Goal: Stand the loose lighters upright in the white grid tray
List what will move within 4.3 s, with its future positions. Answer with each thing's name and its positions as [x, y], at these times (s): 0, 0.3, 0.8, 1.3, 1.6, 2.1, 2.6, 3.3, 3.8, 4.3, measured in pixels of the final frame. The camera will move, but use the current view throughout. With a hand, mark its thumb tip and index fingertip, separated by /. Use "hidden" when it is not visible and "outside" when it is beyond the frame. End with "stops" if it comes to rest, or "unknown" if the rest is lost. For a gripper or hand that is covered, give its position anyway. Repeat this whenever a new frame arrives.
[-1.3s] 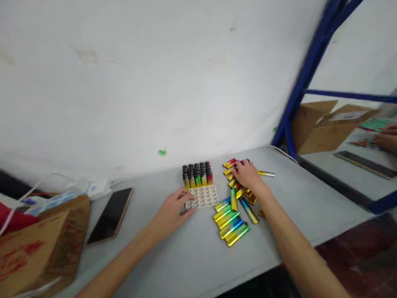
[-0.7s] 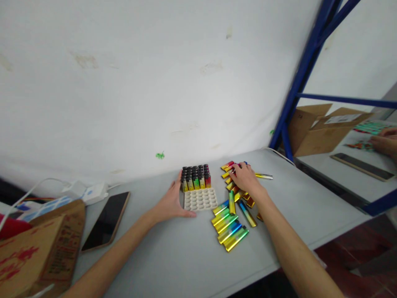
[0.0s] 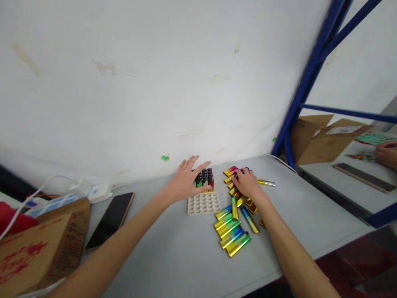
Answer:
white grid tray: [203, 203] [203, 203] [203, 203] [199, 205] [198, 210] stops
full tray of upright lighters: [202, 180] [199, 181] [189, 179] stops
magenta and gold lighter: hidden hidden hidden [236, 170] [221, 177] [205, 191] [208, 189] [190, 196] [182, 199] [178, 201]
left hand: [210, 188]/[209, 165] [208, 187]/[203, 170] [202, 179]/[194, 157] [185, 217]/[194, 208] [186, 223]/[190, 205] [190, 225]/[187, 202] stops
right hand: [233, 177]/[234, 172] [233, 178]/[235, 172] [235, 176]/[234, 173] [233, 171]/[231, 166] [219, 172]/[220, 172] [198, 188]/[210, 200] [202, 185]/[211, 196] [189, 195]/[192, 200] [186, 198]/[186, 191] [248, 251]/[239, 245]

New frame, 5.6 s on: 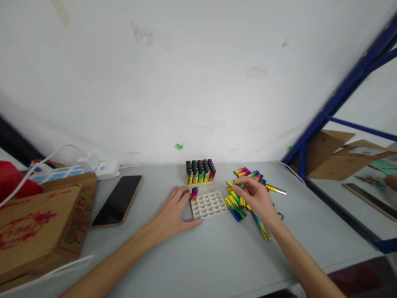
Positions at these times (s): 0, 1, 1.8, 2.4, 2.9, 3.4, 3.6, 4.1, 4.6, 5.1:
green and gold lighter: [236, 185] hidden [209, 191] [199, 194] [193, 196] stops
silver and gold lighter: [277, 224] [277, 224] [277, 224] [277, 224] [277, 224] [277, 224] [277, 224] [277, 224] [282, 201] [213, 178]

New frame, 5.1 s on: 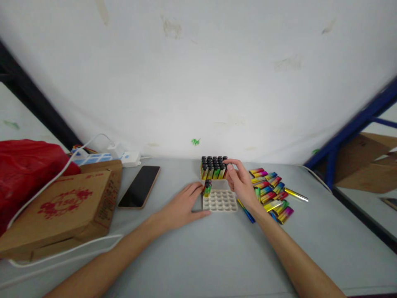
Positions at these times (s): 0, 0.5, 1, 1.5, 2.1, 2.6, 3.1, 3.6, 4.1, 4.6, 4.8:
silver and gold lighter: [231, 175] [230, 185] [229, 186] [227, 186] [228, 187] [222, 193] [212, 194] [209, 195] stops
blue and gold lighter: hidden hidden hidden hidden hidden hidden hidden hidden [283, 188] [285, 184] [278, 179]
right hand: [228, 164]/[224, 163] [222, 182]/[229, 193] [219, 180]/[227, 193] [218, 183]/[226, 194] [218, 185]/[226, 194] [215, 186]/[219, 192] [209, 195]/[211, 197] [221, 182]/[226, 190] [274, 190]/[280, 176] [277, 182]/[281, 175] [276, 175]/[283, 167]

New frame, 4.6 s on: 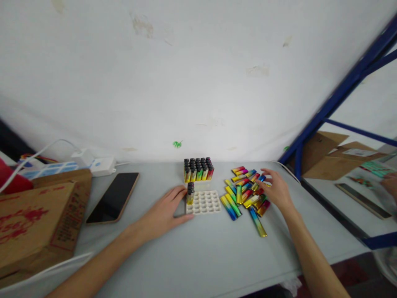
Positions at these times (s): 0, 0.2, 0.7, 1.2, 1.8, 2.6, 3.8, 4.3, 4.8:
blue and gold lighter: [263, 179] [257, 175] [209, 180] [210, 191] [207, 188] [197, 197] [191, 201] stops
red and gold lighter: hidden [241, 173] [241, 173] [241, 173] [241, 173] [241, 173] [239, 171] [232, 167] [214, 180]
right hand: [256, 178]/[259, 171] [254, 172]/[260, 164] [207, 168]/[204, 172] [198, 186]/[209, 198] [197, 185]/[203, 195] [191, 202]/[198, 206] [231, 170]/[242, 170] [229, 160]/[228, 158] [211, 180]/[210, 181]

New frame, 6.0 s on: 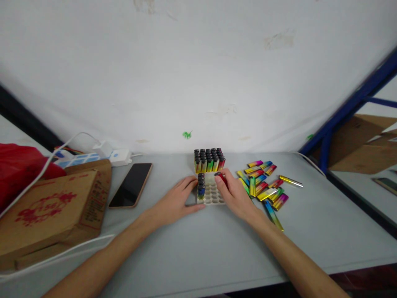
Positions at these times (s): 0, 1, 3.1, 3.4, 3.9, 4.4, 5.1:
red and gold lighter: [221, 179] [200, 197] stops
magenta and gold lighter: [255, 164] [255, 164] hidden [231, 177] [230, 179] [224, 176] [213, 181]
right hand: [215, 178]/[214, 181] [202, 199]/[205, 198] unknown

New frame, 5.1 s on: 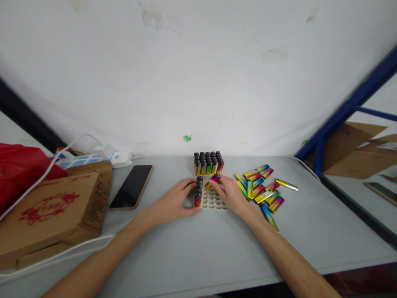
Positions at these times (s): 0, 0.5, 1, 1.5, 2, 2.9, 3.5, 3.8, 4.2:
white grid tray: [212, 199] [212, 199] [211, 199] [213, 199] [212, 199] [211, 190] stops
blue and gold lighter: hidden hidden hidden hidden [242, 171] [232, 173] [229, 180] [229, 181] [226, 180]
left hand: [198, 208]/[202, 185] [198, 208]/[202, 185] [198, 207]/[202, 185] [199, 208]/[201, 185] [199, 208]/[202, 185] [203, 200]/[200, 182] stops
right hand: [209, 180]/[211, 185] [204, 184]/[208, 187] [205, 189]/[205, 185] [240, 177]/[240, 175] [238, 171]/[235, 166] [228, 173]/[226, 170] [226, 166]/[231, 186] [225, 171]/[231, 188] [225, 167]/[219, 185]

